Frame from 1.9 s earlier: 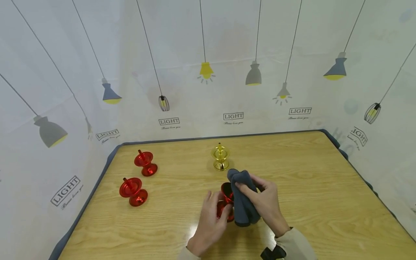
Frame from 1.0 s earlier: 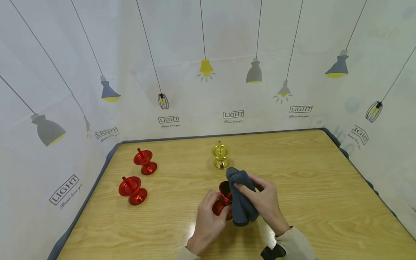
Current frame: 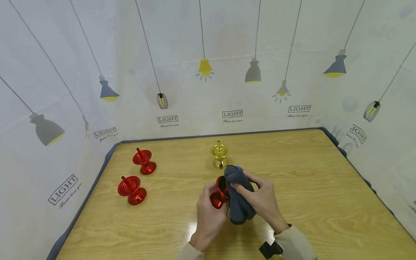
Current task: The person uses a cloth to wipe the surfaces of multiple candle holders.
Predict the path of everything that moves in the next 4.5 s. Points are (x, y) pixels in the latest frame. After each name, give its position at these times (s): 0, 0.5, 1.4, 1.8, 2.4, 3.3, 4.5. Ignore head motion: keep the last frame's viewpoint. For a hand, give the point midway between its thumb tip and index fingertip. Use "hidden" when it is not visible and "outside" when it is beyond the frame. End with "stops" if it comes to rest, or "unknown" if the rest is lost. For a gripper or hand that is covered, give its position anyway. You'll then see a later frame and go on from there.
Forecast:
red metal candle holder: (221, 193) (224, 198) stops

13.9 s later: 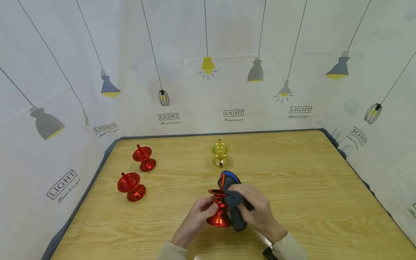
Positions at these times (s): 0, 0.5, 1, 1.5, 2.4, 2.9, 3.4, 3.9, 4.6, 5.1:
red metal candle holder: (220, 204) (222, 199) (220, 200) (211, 192) (217, 196) stops
dark gray-blue cloth: (234, 200) (237, 195) (236, 198) (238, 202) (233, 212) stops
left hand: (224, 197) (227, 195) (224, 197) (215, 188) (218, 191) stops

